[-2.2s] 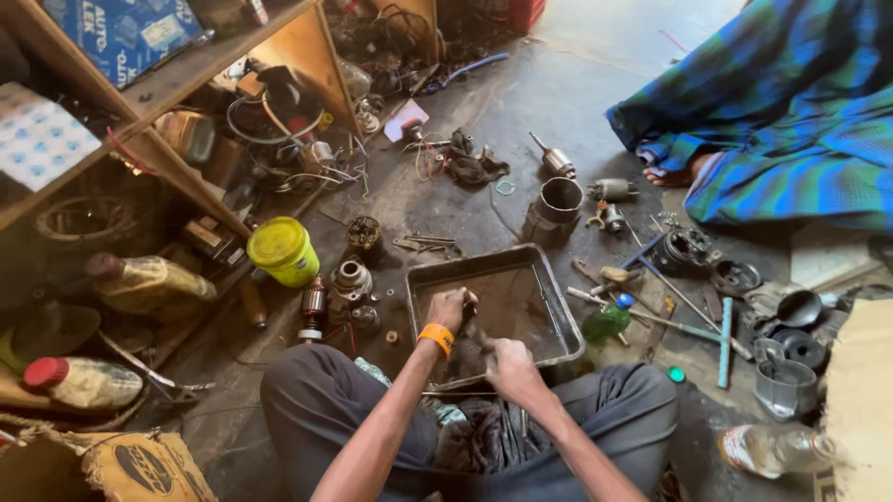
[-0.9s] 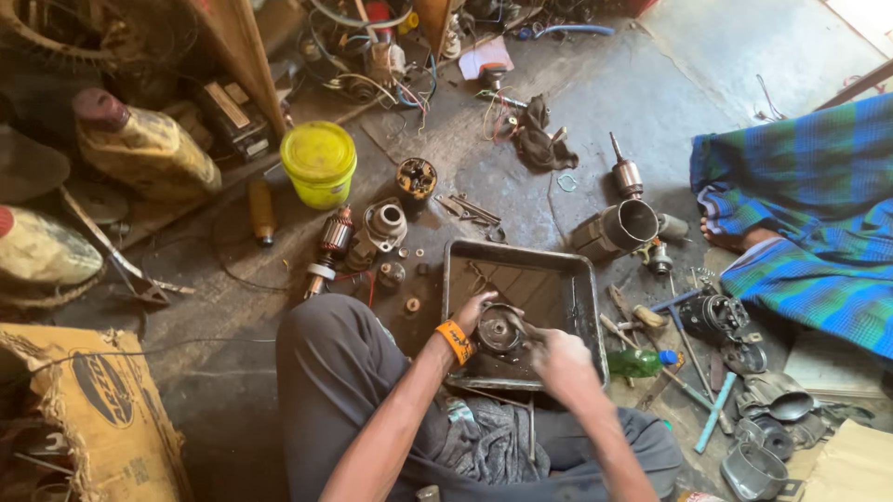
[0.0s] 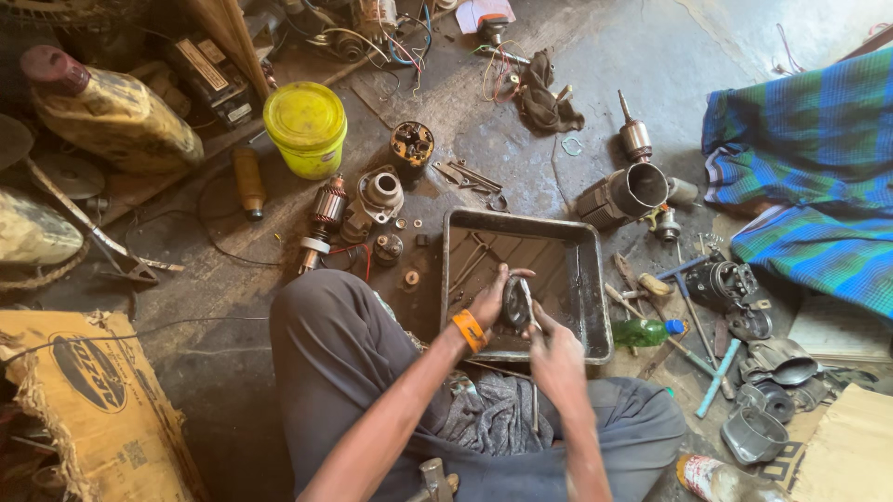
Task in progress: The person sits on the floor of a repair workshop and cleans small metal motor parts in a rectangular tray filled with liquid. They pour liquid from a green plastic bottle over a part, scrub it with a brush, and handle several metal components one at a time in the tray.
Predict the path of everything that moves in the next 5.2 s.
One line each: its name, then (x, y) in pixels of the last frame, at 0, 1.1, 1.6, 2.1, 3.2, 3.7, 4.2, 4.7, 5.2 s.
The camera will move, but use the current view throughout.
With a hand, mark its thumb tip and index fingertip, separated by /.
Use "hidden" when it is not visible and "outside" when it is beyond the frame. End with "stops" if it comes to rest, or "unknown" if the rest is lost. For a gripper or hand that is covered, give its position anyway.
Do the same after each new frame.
round metal motor end cover: (516, 303) (505, 287) hidden hidden (499, 293) (489, 293) (480, 279) (475, 269) (470, 273)
small cleaning brush: (532, 315) hidden hidden hidden (544, 315) (524, 317) (502, 317) (504, 309) (491, 305)
left hand: (503, 265)/(534, 274) (519, 273)/(520, 254) unknown
right hand: (534, 331)/(534, 305) (505, 321)/(510, 307) unknown

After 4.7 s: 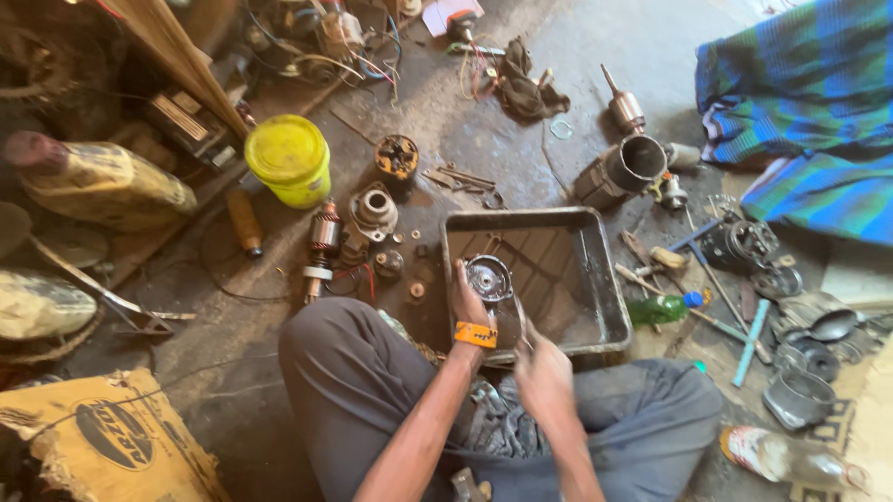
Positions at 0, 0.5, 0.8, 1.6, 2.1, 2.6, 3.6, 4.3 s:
round metal motor end cover: (487, 278) (483, 283) (494, 286) (505, 293) (505, 289) (499, 272) (510, 272) (510, 271)
small cleaning brush: (522, 318) (508, 316) (543, 331) (547, 310) (546, 301) (554, 314) (529, 289) (527, 290)
left hand: (455, 265)/(464, 254) (457, 268)/(469, 259) (464, 261)/(477, 257) (503, 277)/(501, 273) (510, 263)/(496, 293) (494, 293)/(480, 254) (512, 290)/(493, 254) (511, 286)/(488, 253)
right hand: (521, 342)/(527, 320) (510, 340)/(516, 319) (556, 362)/(554, 338) (555, 325)/(557, 306) (557, 317)/(558, 299) (562, 324)/(556, 307) (538, 305)/(536, 290) (534, 302)/(529, 292)

